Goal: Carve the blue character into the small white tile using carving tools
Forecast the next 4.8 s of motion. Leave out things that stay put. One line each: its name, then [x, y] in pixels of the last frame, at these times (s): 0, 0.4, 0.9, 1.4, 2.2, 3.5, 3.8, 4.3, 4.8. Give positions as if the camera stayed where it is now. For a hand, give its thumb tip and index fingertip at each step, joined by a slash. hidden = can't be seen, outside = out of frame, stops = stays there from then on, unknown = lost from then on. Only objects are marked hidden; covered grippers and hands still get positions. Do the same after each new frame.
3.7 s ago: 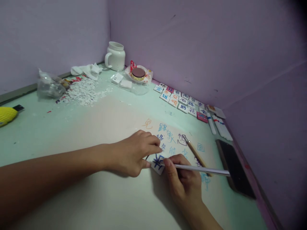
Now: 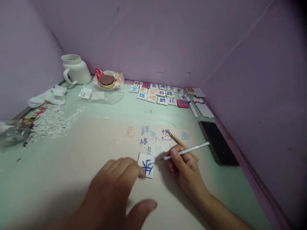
silver craft knife: [183, 151] [182, 160] [177, 167] [176, 178] [178, 179] [178, 180] [178, 180] [182, 180] [177, 164]
left hand: [146, 194]/[138, 174] [150, 176]/[142, 158] [144, 177]/[143, 162] [143, 177]/[144, 163] [143, 175]/[144, 162] [142, 175]/[144, 162] [143, 175]/[144, 163] [143, 176]/[144, 162] [143, 176]/[144, 160]
right hand: [171, 150]/[167, 158] [162, 157]/[159, 164] [153, 164]/[148, 167] [154, 170]/[149, 171] [151, 165]/[156, 176] [153, 168]/[159, 181] [154, 168]/[159, 181] [155, 168]/[161, 184] [155, 159]/[161, 176]

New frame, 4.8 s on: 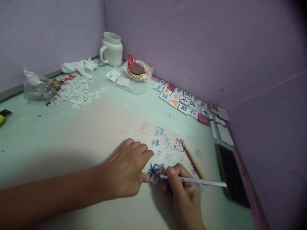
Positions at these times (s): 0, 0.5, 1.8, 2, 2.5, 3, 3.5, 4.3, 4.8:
small white tile with blue character: [153, 172] [155, 171] [157, 171] [158, 169] [157, 168] [154, 165] [150, 162] [150, 161] [149, 160]
silver craft knife: [191, 180] [196, 183] [185, 188] [205, 184] [206, 188] [209, 181] [200, 174] [233, 169] [232, 168]
wooden-handled carving tool: [193, 162] [193, 162] [193, 162] [193, 162] [193, 162] [202, 160] [200, 156] stops
left hand: [146, 176]/[152, 160] [154, 173]/[152, 158] [153, 181]/[160, 157] [138, 164]/[161, 147] [154, 179]/[164, 156] [139, 170]/[163, 152] [147, 171]/[156, 152] [148, 167]/[152, 150] [147, 165]/[151, 149]
right hand: [168, 165]/[167, 184] [175, 164]/[168, 163] [172, 167]/[167, 161] [182, 167]/[174, 171] [189, 172]/[183, 165] [188, 166]/[179, 170] [183, 160]/[176, 162] [222, 161]/[238, 164] [221, 161]/[236, 165]

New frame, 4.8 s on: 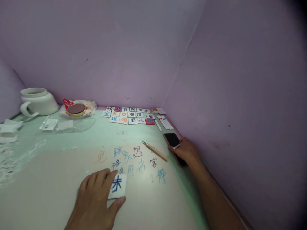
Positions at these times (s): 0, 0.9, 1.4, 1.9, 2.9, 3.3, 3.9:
silver craft knife: [177, 146] [155, 161] [165, 169] [147, 173] [144, 172] [143, 171] [143, 169]
wooden-handled carving tool: [155, 151] [149, 151] [147, 153] stops
right hand: [170, 146]/[179, 143] [154, 154]/[153, 156] [154, 160]/[149, 158] [127, 178]/[125, 178] [129, 177]/[130, 182] [129, 176]/[131, 183] [129, 174]/[133, 182]

